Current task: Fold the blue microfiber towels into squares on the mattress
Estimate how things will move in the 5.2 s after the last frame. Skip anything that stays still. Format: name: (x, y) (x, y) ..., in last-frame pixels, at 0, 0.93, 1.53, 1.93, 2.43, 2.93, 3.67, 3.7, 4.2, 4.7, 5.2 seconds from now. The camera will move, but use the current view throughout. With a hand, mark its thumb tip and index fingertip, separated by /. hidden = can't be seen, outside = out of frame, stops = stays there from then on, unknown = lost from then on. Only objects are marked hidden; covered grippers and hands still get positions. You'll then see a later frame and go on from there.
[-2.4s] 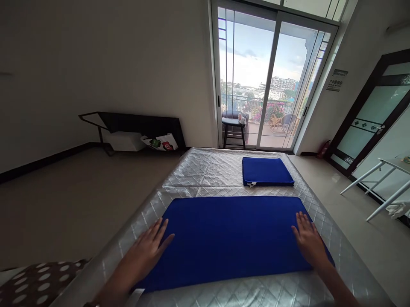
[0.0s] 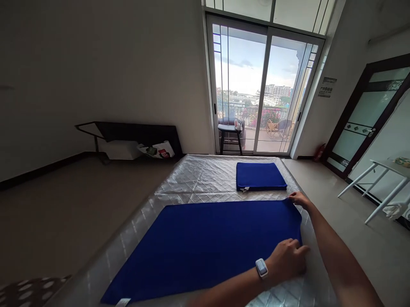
blue microfiber towel: (215, 245) (182, 252) (184, 249) (185, 245) (180, 215) (209, 233) (225, 236) (223, 240) (219, 241) (215, 235) (210, 248)
left hand: (303, 265)/(305, 255) (107, 293)/(114, 286) (113, 292)/(120, 288) (100, 284)/(110, 280) (76, 205)/(98, 190) (132, 201)/(143, 191) (176, 267)/(183, 263) (173, 272)/(180, 268) unknown
right hand: (283, 195)/(286, 196) (159, 207)/(158, 203) (166, 199)/(162, 200) (180, 189)/(174, 192) (239, 162)/(238, 161) (269, 177)/(267, 175) (206, 192)/(201, 192) (204, 198)/(199, 197) (263, 259)/(263, 256) (262, 249)/(262, 255) (282, 213)/(279, 206)

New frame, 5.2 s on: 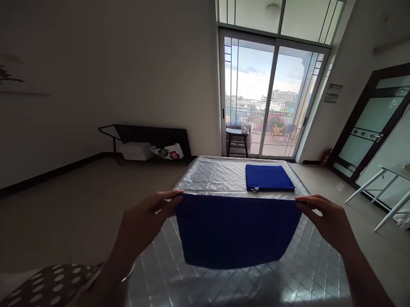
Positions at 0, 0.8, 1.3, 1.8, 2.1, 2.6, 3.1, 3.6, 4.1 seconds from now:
blue microfiber towel: (237, 230) (243, 215) (242, 230) stops
left hand: (182, 196)/(181, 194) (200, 237)/(201, 237) (195, 274)/(199, 271) (224, 253)/(231, 246) (260, 246)/(260, 229) (209, 255)/(203, 234) (259, 225)/(256, 213) (218, 213)/(213, 204) (244, 208)/(242, 200)
right hand: (297, 205)/(293, 200) (284, 232)/(278, 235) (290, 261)/(279, 262) (273, 239)/(266, 234) (262, 238)/(264, 224) (262, 233)/(265, 221) (261, 217)/(264, 208) (261, 218)/(264, 208) (258, 205)/(261, 197)

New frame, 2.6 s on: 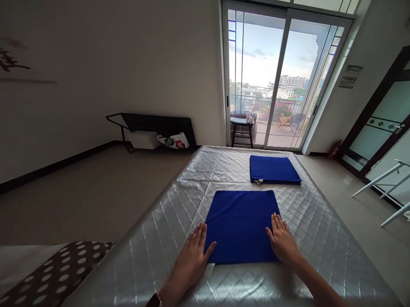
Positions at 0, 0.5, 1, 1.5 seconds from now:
left hand: (212, 244)/(206, 224) (262, 218)/(259, 205) (221, 204)/(216, 195) (248, 200)/(246, 192)
right hand: (265, 226)/(269, 213) (265, 210)/(268, 200) (264, 210)/(268, 201) (261, 197)/(265, 189)

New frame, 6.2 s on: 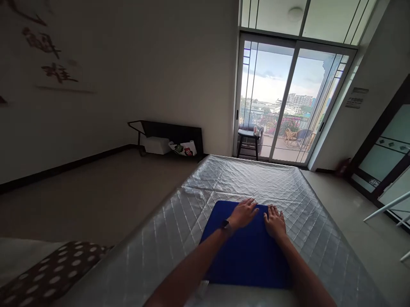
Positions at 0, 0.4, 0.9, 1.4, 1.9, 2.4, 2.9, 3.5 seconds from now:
right hand: (265, 213)/(268, 205) (265, 213)/(268, 205) (265, 217)/(269, 208) (266, 221)/(269, 210) (266, 219)/(270, 210) (265, 213)/(269, 205) (266, 213)/(270, 205) (267, 232)/(272, 220)

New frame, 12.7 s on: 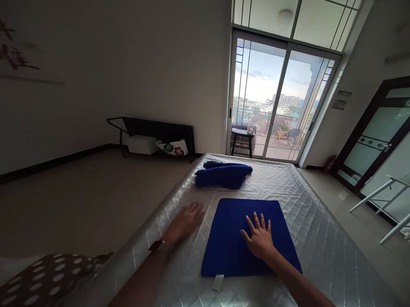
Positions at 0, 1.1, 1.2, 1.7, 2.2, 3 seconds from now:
blue microfiber towel: (250, 235) (250, 235) (261, 237) (267, 240) (308, 245) (287, 157)
left hand: (202, 213)/(204, 205) (228, 258)/(224, 258) (229, 281)/(227, 280) (222, 284)/(227, 281) (224, 251)/(234, 244) (261, 144)/(261, 145)
right hand: (242, 229)/(247, 215) (305, 271)/(301, 274) (311, 274)/(303, 275) (315, 263)/(303, 261) (358, 263)/(344, 255) (317, 153)/(313, 153)

